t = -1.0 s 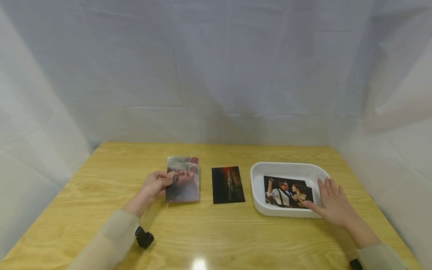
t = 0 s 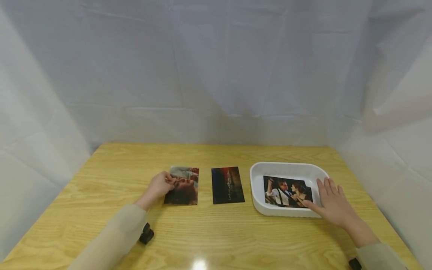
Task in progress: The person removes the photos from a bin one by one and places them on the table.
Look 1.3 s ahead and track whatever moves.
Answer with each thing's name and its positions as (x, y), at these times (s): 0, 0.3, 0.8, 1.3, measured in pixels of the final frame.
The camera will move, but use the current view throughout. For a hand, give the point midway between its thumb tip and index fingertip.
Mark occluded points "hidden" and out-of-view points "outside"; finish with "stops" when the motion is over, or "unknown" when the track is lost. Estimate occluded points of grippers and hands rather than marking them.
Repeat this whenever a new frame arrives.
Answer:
left hand: (168, 183) (169, 184) (171, 186) (179, 177)

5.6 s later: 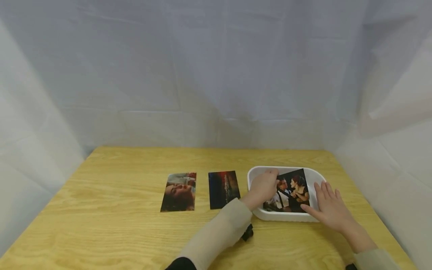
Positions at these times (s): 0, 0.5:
photo of a dancing couple: (286, 193) (279, 174)
left hand: (272, 176) (255, 170)

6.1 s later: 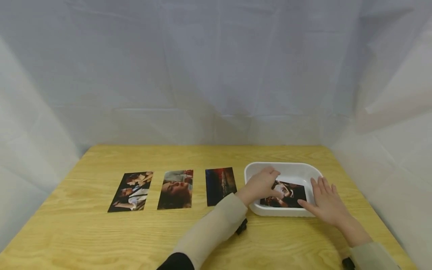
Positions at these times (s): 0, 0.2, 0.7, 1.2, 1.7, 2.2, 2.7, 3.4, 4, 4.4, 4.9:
dark photo of figures with a white garment: (283, 194) (283, 194) (283, 194) (283, 195) (283, 194) (285, 191) (287, 177) (264, 161) (230, 205) (227, 225) (227, 238)
left hand: (273, 182) (274, 189) (269, 194) (269, 195) (269, 192) (273, 178) (268, 164) (242, 164) (213, 204) (207, 225) (204, 242)

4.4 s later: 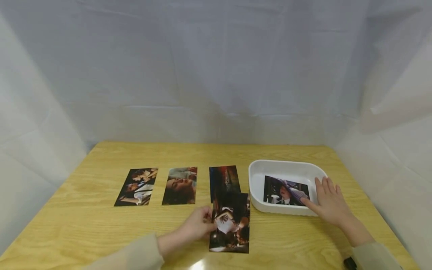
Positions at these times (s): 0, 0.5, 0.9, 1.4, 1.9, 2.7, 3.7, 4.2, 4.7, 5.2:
dark photo of figures with a white garment: (230, 221) (230, 234) (228, 238) (230, 242) stops
left hand: (211, 221) (207, 237) (204, 244) (204, 245) (204, 244) (230, 234) (278, 173) (280, 178) (276, 187) (273, 191)

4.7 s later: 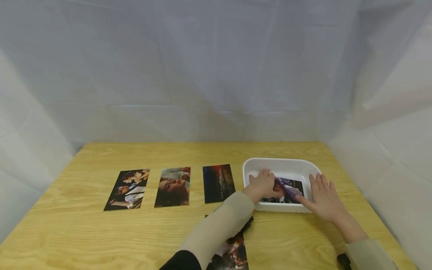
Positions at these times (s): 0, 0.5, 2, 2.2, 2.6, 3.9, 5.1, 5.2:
photo of a woman in a purple hat: (281, 190) (281, 191) (282, 190) (283, 190) (283, 188) (217, 187) (163, 241) (164, 242)
left hand: (270, 185) (267, 189) (270, 183) (270, 183) (274, 178) (198, 181) (144, 244) (144, 245)

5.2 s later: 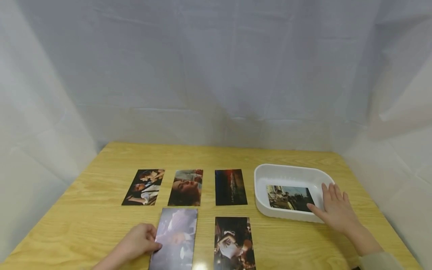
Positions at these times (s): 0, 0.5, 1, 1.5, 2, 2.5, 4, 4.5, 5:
left hand: (156, 240) (157, 241) (157, 241) (164, 232) (216, 192) (273, 182) (278, 198) (283, 191) (283, 180)

